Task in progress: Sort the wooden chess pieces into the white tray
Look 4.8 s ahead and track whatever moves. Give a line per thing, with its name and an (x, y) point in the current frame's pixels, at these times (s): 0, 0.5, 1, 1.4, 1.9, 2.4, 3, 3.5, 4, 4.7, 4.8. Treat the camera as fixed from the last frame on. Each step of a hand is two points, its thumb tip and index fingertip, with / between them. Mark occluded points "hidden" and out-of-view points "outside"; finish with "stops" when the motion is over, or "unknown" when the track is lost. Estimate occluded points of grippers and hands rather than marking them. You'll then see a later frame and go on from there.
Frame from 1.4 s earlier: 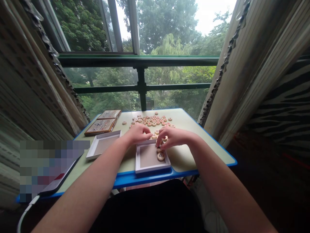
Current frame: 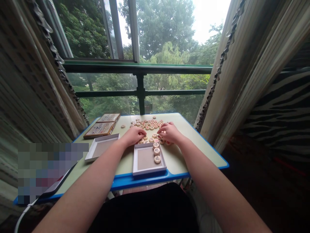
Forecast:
round wooden chess piece: hidden hidden hidden (159, 134) (158, 134) (155, 143) (157, 150) stops
right hand: (160, 133)/(157, 135) (159, 134)/(155, 136) (160, 133)/(157, 135) (159, 133)/(156, 134) (158, 133)/(157, 134) (155, 144)/(152, 142) (159, 154)/(153, 150) (159, 149)/(153, 146) (159, 153)/(153, 150) (163, 132)/(159, 132) (164, 132)/(160, 132)

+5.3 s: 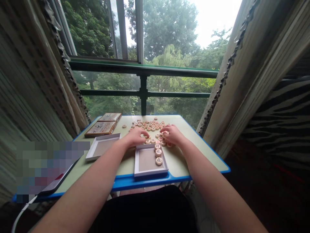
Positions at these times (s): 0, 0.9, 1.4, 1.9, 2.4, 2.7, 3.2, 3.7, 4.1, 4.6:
left hand: (144, 139)/(149, 138) (144, 138)/(147, 136) (146, 138)/(148, 136) (136, 133)/(142, 131) (132, 124)/(135, 123) (128, 127)/(129, 125) (126, 142)/(135, 132) unknown
right hand: (163, 134)/(159, 134) (157, 138)/(154, 138) (158, 137)/(156, 137) (161, 132)/(158, 132) (168, 131)/(166, 130) (167, 133)/(164, 130) (168, 134)/(166, 134) (171, 134)/(171, 134) (172, 137)/(171, 138) (171, 130)/(170, 131)

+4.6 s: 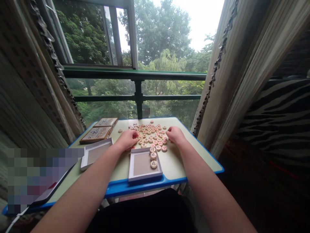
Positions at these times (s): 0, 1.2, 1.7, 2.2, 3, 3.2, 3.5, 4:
left hand: (137, 140)/(138, 138) (128, 137)/(133, 134) (132, 139)/(135, 137) stops
right hand: (166, 133)/(166, 133) (160, 130)/(160, 132) (161, 132)/(159, 132) (162, 133)/(159, 134) (161, 133)/(159, 134) (161, 133)/(159, 134) (161, 133)/(159, 133) (160, 132)/(159, 131)

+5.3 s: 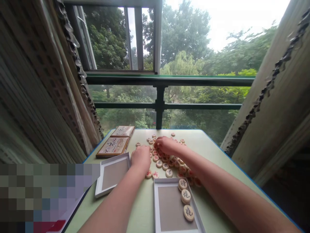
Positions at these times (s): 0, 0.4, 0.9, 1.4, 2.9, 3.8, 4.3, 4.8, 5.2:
left hand: (145, 153)/(150, 149) (147, 151)/(149, 150) (151, 152)/(148, 151) (147, 152)/(148, 147) (146, 152)/(147, 147) (148, 152)/(150, 149) (147, 152)/(149, 148) (148, 148)/(147, 150) (151, 154)/(148, 156)
right hand: (160, 145)/(154, 146) (160, 145)/(155, 145) (165, 147)/(157, 145) (161, 140)/(158, 137) (156, 144)/(150, 139) (152, 141)/(151, 140) (158, 142)/(153, 140) (167, 131)/(159, 129) (198, 168)/(192, 166)

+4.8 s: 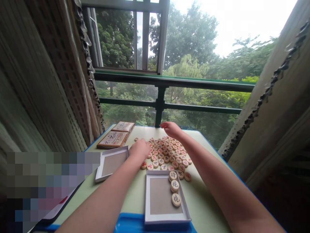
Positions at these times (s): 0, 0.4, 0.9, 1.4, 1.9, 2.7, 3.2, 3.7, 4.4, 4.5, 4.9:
left hand: (146, 143)/(145, 145) (149, 149)/(145, 151) (165, 153)/(163, 153) (174, 169)/(169, 170) (161, 153)/(163, 152) (162, 164)/(165, 165) (164, 158)/(163, 157) (166, 160)/(165, 161) (166, 161)/(168, 161) stops
right hand: (165, 129)/(158, 127) (191, 164)/(186, 163) (190, 178)/(196, 172) (188, 179)/(187, 172) (189, 163)/(187, 162) (191, 156)/(188, 155) (190, 156)/(188, 155) (183, 167)/(178, 164) (179, 168)/(175, 161) (179, 167)/(174, 163) (178, 165)/(173, 164)

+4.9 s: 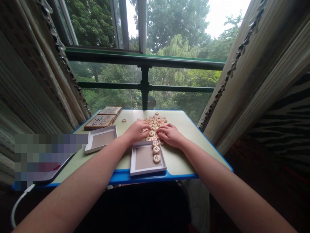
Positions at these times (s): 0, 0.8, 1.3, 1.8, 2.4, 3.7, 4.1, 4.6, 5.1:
round wooden chess piece: hidden hidden hidden (161, 127) (159, 134) (153, 155) stops
left hand: (150, 130)/(152, 131) (141, 130)/(147, 130) (152, 135)/(151, 135) (158, 131)/(157, 125) (151, 135)/(151, 135) (146, 141)/(145, 142) (147, 158)/(156, 135) (148, 155)/(157, 133) (141, 136)/(143, 130)
right hand: (159, 133)/(156, 134) (169, 127)/(165, 127) (166, 128)/(164, 129) (160, 131)/(159, 127) (158, 135)/(159, 135) (155, 159)/(154, 157) (164, 127)/(166, 135) (163, 134)/(166, 138) (163, 143)/(161, 140)

